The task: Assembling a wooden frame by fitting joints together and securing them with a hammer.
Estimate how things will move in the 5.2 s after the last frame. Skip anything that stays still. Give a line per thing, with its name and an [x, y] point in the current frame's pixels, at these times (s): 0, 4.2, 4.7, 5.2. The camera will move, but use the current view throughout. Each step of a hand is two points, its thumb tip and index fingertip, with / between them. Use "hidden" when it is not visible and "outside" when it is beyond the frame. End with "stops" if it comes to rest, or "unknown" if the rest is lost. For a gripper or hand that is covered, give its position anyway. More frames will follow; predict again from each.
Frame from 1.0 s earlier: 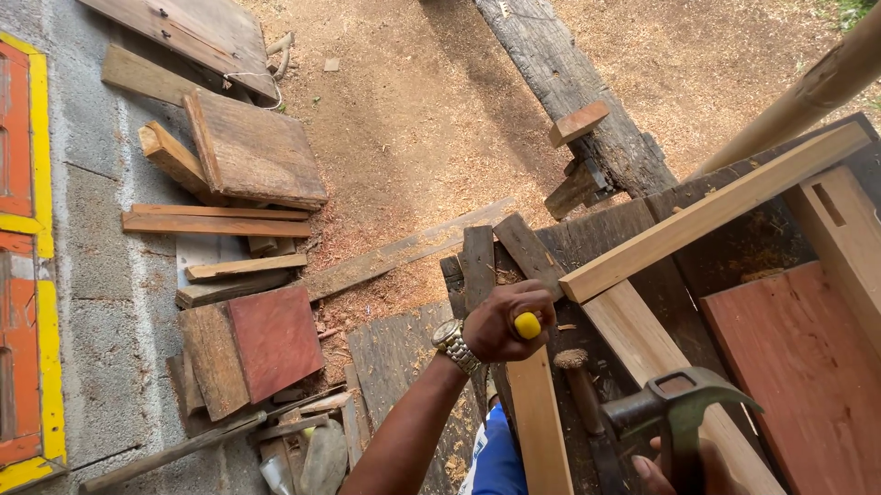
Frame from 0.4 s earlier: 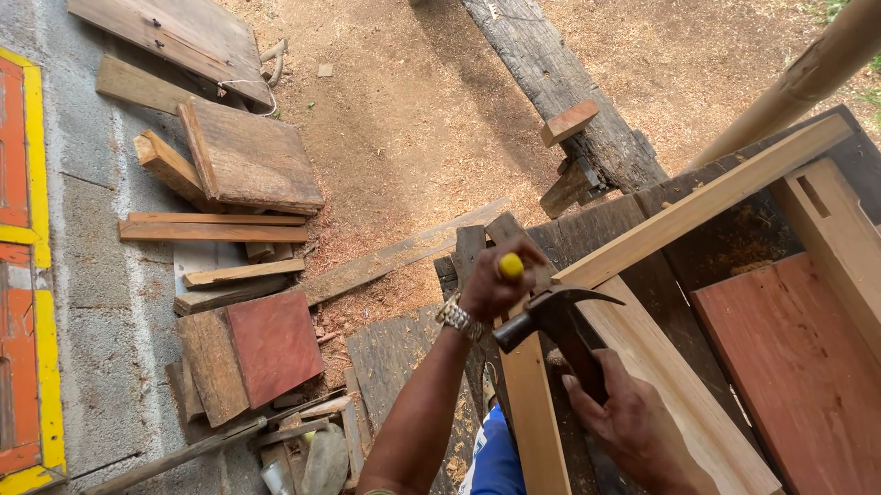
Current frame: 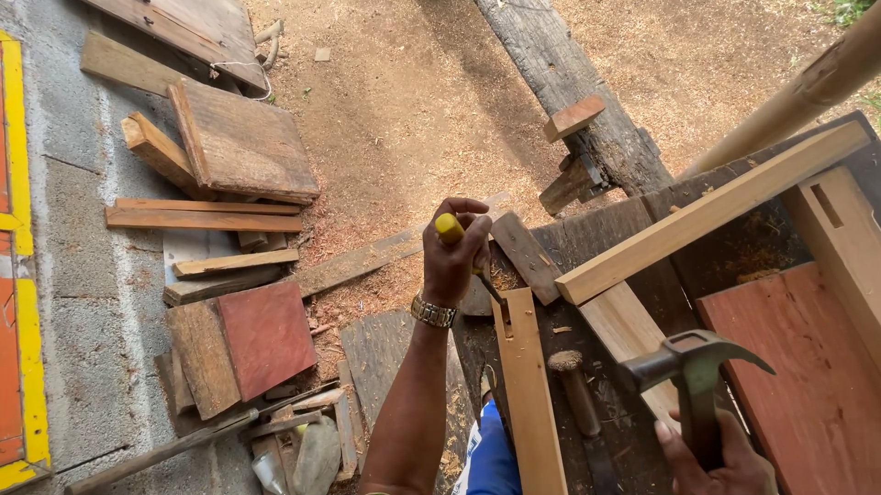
claw hammer: [695, 382] hidden hidden outside
yellow-handled chisel: [460, 243] hidden hidden outside
wooden leg with mortise slots: [529, 399] outside outside outside
left hand: [489, 219]/[486, 208] outside/[519, 459] unknown

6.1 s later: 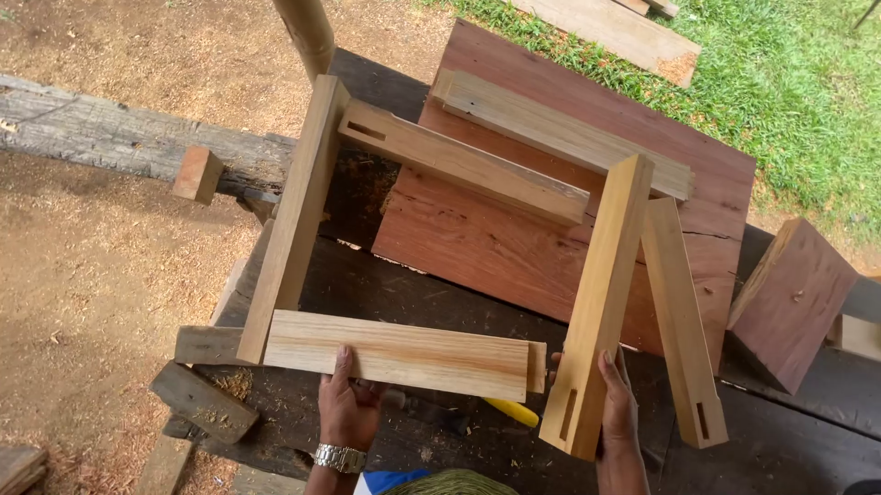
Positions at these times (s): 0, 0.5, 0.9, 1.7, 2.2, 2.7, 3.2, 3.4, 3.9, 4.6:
wooden leg with mortise slots: [600, 302] [545, 249] [549, 248] [528, 260] [537, 258] [538, 268] [563, 269] [533, 260] [539, 258] [543, 254]
L-shaped wooden rail and leg assembly: [399, 355] [407, 365] [412, 365] [409, 364] [400, 367] [391, 380] [397, 373] [394, 384] stops
left hand: [341, 351]/[344, 353] [332, 363]/[339, 364] [332, 365]/[339, 366] [326, 365]/[334, 361] [323, 367]/[333, 369] [479, 435]/[481, 344] [479, 405]/[491, 356] [490, 430]/[491, 356] [485, 418]/[493, 358] [500, 414]/[503, 356]
right hand: [606, 350]/[584, 340] [551, 304]/[538, 290] [552, 309]/[544, 288] [527, 318]/[534, 287] [533, 318]/[543, 287] [543, 350]/[565, 298] [550, 350]/[565, 306] [539, 343]/[547, 298] [536, 343]/[546, 303] [548, 344]/[563, 299]

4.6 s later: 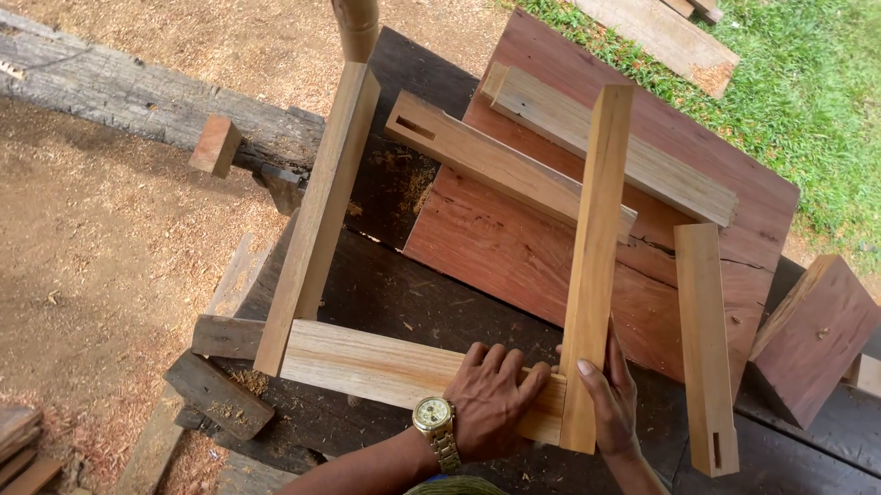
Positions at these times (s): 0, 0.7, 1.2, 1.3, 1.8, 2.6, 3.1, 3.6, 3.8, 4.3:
claw hammer: [572, 418] [572, 418] [583, 424] [601, 425] [610, 414] [608, 394] [614, 386] [616, 385] [621, 414] [587, 436]
wooden leg with mortise slots: [596, 268] [594, 302] stops
L-shaped wooden rail and leg assembly: [416, 377] [436, 384] [434, 399] [433, 396] [436, 399] [438, 399] [441, 402] [437, 400] [439, 400] [421, 385]
left hand: [533, 431]/[545, 371] [544, 449]/[555, 373] [547, 452]/[554, 377] [543, 456]/[554, 382] [544, 450]/[561, 384] [546, 450]/[566, 386] [547, 449]/[567, 385] [544, 448]/[566, 381] [554, 461]/[560, 374] [332, 328]/[291, 300]
right hand: [593, 365]/[610, 317] [611, 417]/[621, 393] [591, 454]/[612, 443] [604, 448]/[622, 440] [613, 439]/[623, 441] [608, 423]/[619, 412] [614, 412]/[625, 396] [609, 407]/[635, 382] [612, 415]/[640, 409] [617, 413]/[620, 409]

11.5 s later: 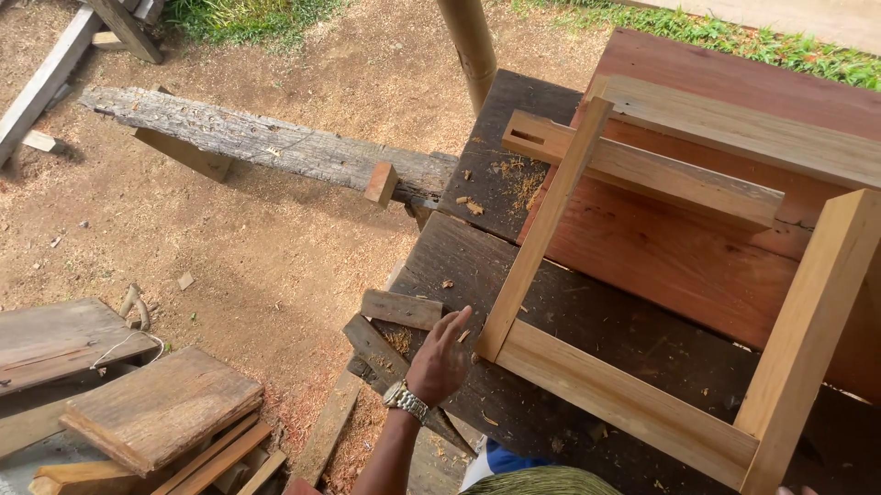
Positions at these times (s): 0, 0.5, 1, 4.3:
wooden leg with mortise slots: [809, 344] [817, 363] [833, 368] [833, 368]
L-shaped wooden rail and leg assembly: [622, 401] [622, 414] [638, 421] [638, 421]
left hand: [464, 351]/[467, 305] [492, 382]/[523, 332] [562, 451]/[556, 414] [578, 437]/[563, 457]
right hand: [751, 478]/[770, 461] outside outside outside

